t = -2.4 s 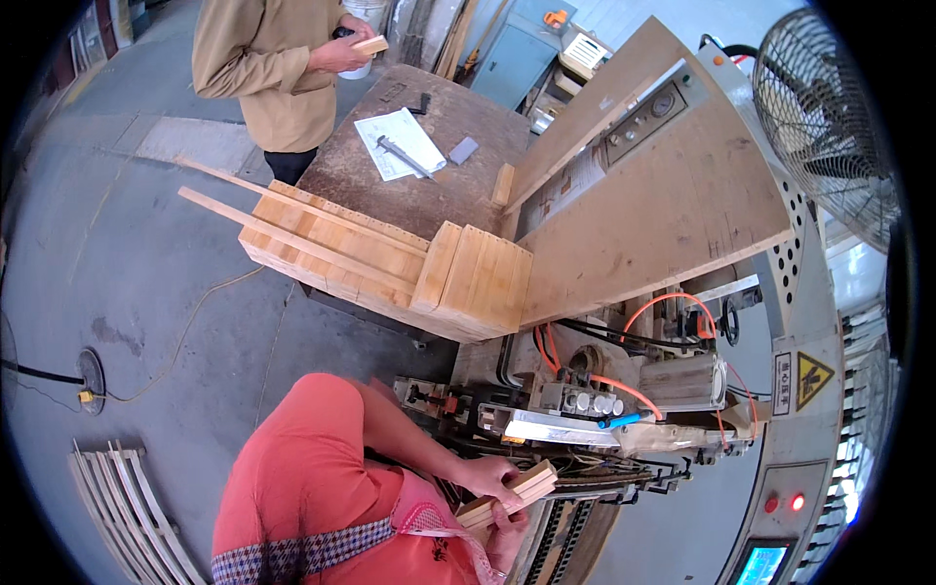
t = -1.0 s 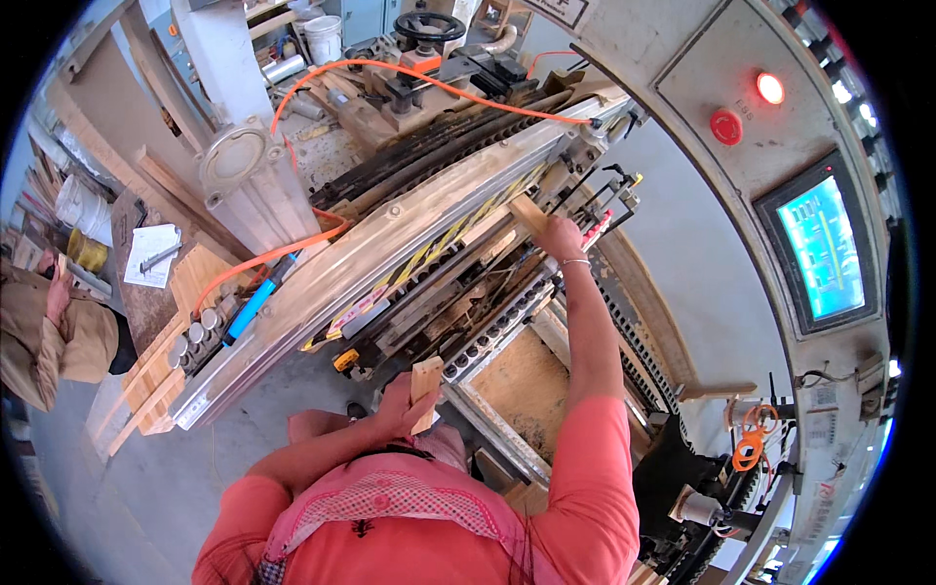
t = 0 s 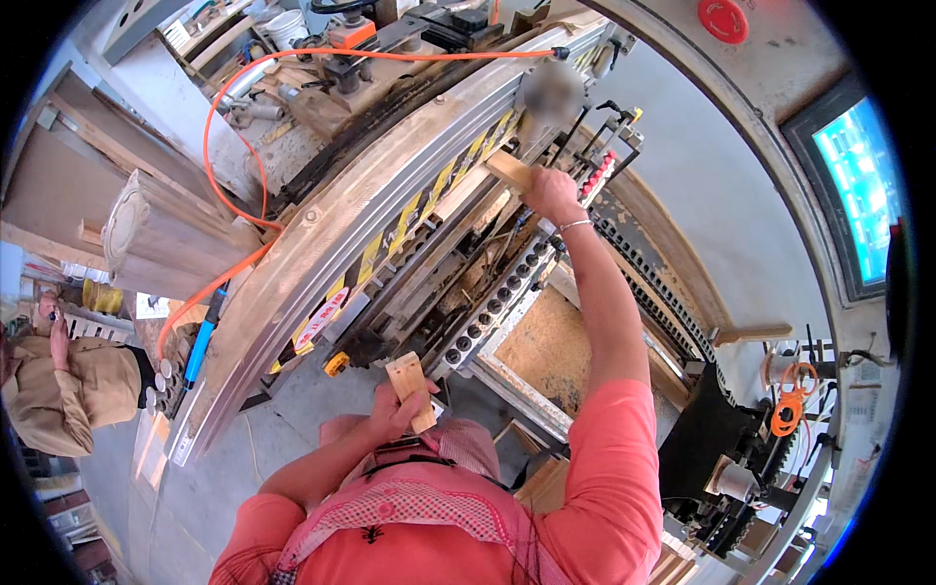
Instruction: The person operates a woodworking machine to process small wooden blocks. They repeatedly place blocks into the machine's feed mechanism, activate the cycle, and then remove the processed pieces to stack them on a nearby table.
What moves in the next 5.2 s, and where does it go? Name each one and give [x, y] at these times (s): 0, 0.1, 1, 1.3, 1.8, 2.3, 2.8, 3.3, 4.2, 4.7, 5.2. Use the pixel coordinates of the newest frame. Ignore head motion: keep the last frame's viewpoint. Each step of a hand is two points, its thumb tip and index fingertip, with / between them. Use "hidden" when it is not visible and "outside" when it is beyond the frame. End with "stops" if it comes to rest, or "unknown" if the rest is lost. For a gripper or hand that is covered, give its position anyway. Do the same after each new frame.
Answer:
small wooden block: [411, 390] [411, 391] [413, 395] [414, 390] [420, 389] [436, 380] [446, 373] [456, 382] [426, 386] stops
left hand: [419, 396]/[429, 392] [418, 396]/[429, 391] [423, 406]/[429, 394] [425, 405]/[432, 390] [429, 407]/[430, 381] [442, 399]/[436, 382] [450, 389]/[442, 379] [462, 389]/[453, 381] [434, 400]/[434, 383] stops

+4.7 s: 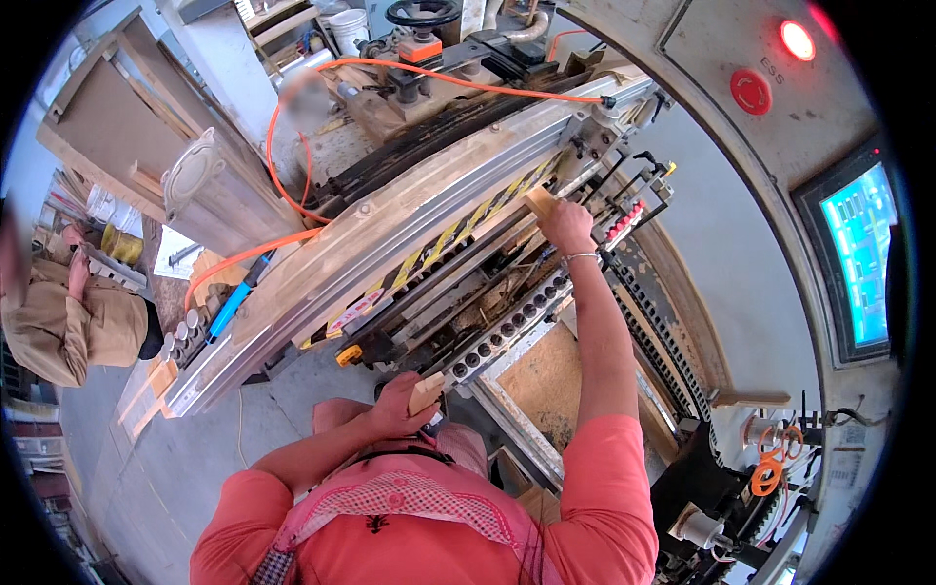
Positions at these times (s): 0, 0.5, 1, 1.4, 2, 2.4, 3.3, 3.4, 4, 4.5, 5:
small wooden block: [424, 393] [423, 393] [421, 394] [420, 395] [421, 396] [423, 397] [263, 425] [227, 412] [200, 306] [211, 300] [230, 294]
small wooden block: [544, 205] [543, 205] [551, 200] [550, 199] [549, 198] [549, 198] [555, 202] [557, 203] [558, 229] stops
left hand: [435, 406]/[435, 392] [432, 405]/[433, 387] [432, 408]/[432, 391] [429, 409]/[429, 391] [432, 410]/[433, 395] [433, 410]/[433, 394] [280, 411]/[281, 404] [238, 392]/[240, 389] [202, 286]/[210, 282] [215, 284]/[217, 276] [215, 272]/[222, 269]
right hand: [541, 222]/[558, 215] [539, 221]/[558, 215] [549, 221]/[568, 213] [554, 218]/[562, 214] [550, 217]/[563, 212] [552, 214]/[563, 210] [561, 215]/[580, 198] [566, 211]/[586, 191] [556, 336]/[569, 321] [546, 387]/[557, 377] [534, 406]/[546, 395]

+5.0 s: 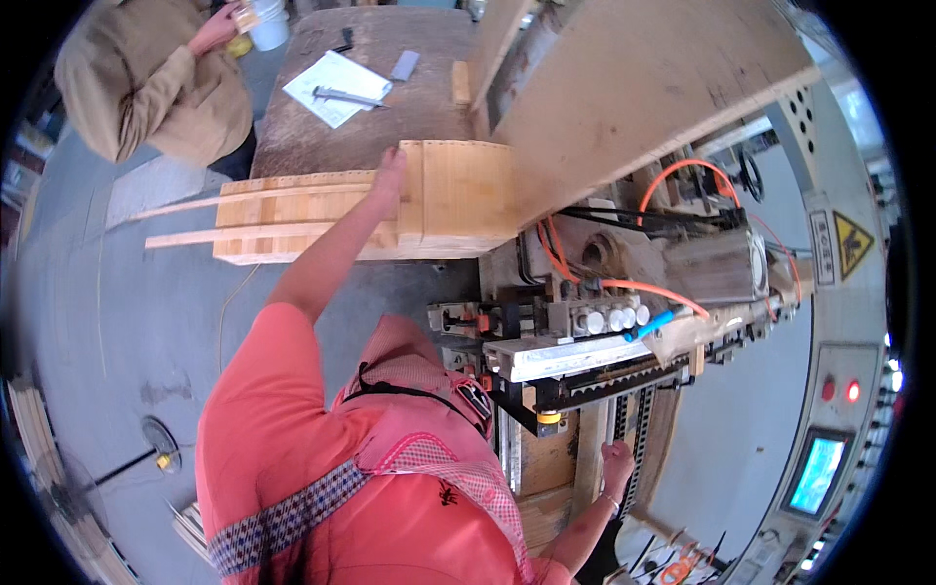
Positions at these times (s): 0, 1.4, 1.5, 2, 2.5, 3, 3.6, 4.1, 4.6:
small wooden block: [696, 360] [696, 360] [696, 360] [696, 360] [706, 351] [613, 434] [579, 435] [584, 405] [586, 392]
small wooden block: hidden [547, 570] [565, 568] [694, 348] [696, 341] [608, 429] [586, 430] [606, 424] [688, 343]
left hand: [395, 153]/[395, 152] [526, 386]/[530, 389] [520, 382]/[525, 384] [559, 395]/[567, 393] [577, 399]/[584, 391] [615, 439]/[619, 419] [594, 434]/[588, 417] [603, 386]/[601, 385] [582, 388]/[582, 392]
right hand: [605, 446]/[614, 442] [534, 563]/[531, 577] [550, 565]/[552, 577] [688, 366]/[700, 366] [692, 361]/[701, 359] [581, 441]/[590, 416] [564, 442]/[573, 419] [583, 438]/[593, 423] [685, 362]/[694, 361]

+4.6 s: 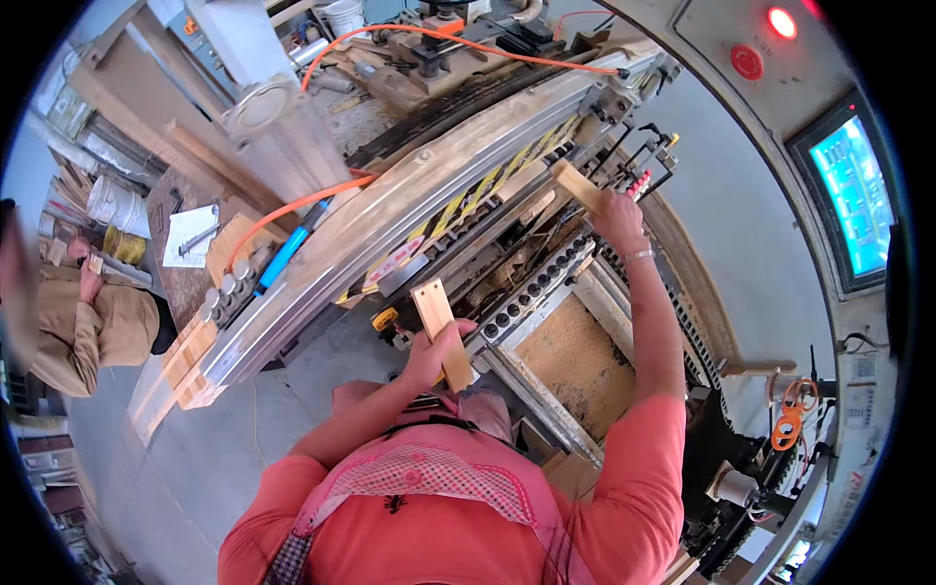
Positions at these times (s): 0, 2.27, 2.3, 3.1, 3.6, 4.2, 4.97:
small wooden block: [442, 333] [451, 344] [451, 344] [369, 384] [216, 314] [225, 313] [354, 393]
small wooden block: [582, 190] [577, 163] [575, 162] [568, 172] [571, 184] [573, 192] [573, 192]
left hand: [455, 329]/[469, 330] [460, 346]/[465, 341] [460, 347]/[465, 341] [389, 379]/[396, 369] [208, 301]/[220, 301] [221, 303]/[230, 301] [364, 373]/[386, 374]
right hand: [596, 211]/[606, 202] [568, 181]/[583, 180] [569, 181]/[584, 180] [572, 174]/[593, 173] [602, 191]/[614, 169] [648, 288]/[660, 287] [605, 265]/[608, 251]

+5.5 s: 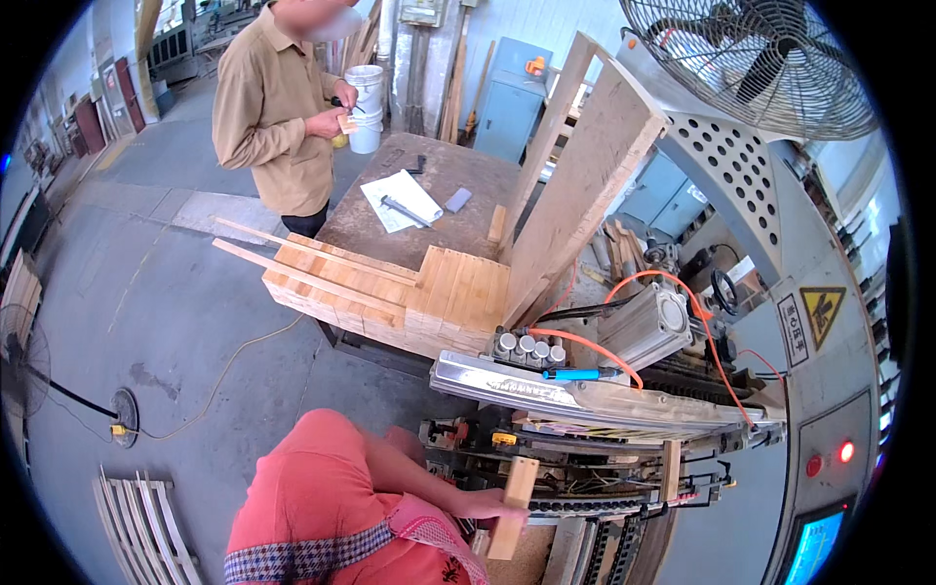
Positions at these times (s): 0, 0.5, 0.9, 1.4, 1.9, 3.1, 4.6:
small wooden block: [512, 507] [528, 508] [534, 502] [520, 500] [520, 496] [411, 267] hidden
small wooden block: [670, 471] [670, 471] [670, 471] [669, 458] [669, 451] [669, 474] [666, 460]
left hand: [525, 513]/[523, 524] [531, 522]/[531, 517] [531, 519]/[518, 511] [530, 513]/[516, 508] [527, 509]/[527, 504] [407, 271]/[410, 271] [379, 390]/[382, 377]

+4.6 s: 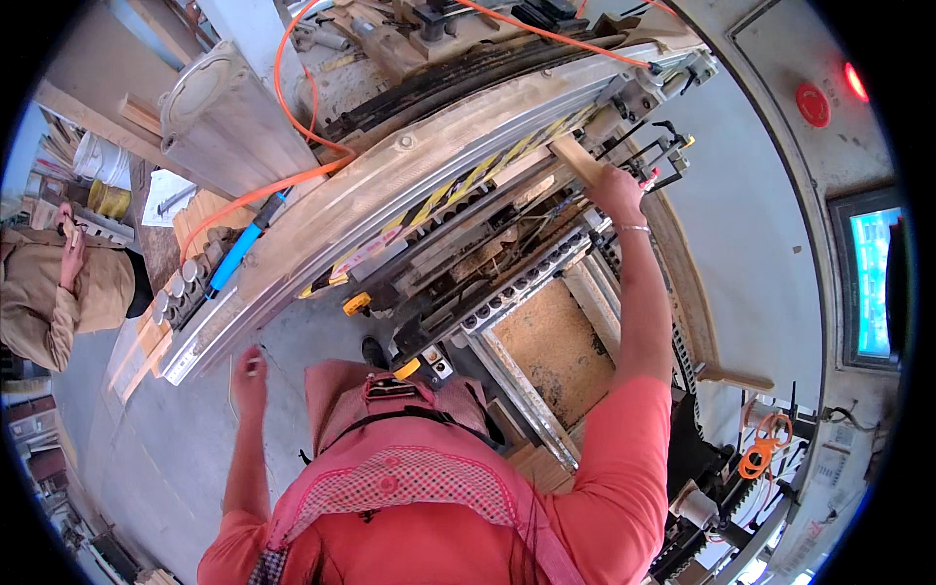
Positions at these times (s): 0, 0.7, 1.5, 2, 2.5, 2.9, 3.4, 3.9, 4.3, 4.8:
small wooden block: [578, 165] [428, 357] [436, 358] [576, 201] [569, 161] [567, 161] stops
small wooden block: [585, 162] [473, 351] [457, 354] [585, 195] [574, 157] [572, 157] stops
left hand: [261, 360]/[255, 347] [437, 370]/[457, 338] [449, 375]/[461, 340] [452, 330]/[448, 293] [425, 344]/[426, 326] stops
right hand: [588, 193]/[606, 183] [447, 386]/[454, 350] [427, 384]/[444, 355] [575, 235]/[595, 226] [578, 186]/[590, 176] [568, 183]/[588, 178] stops

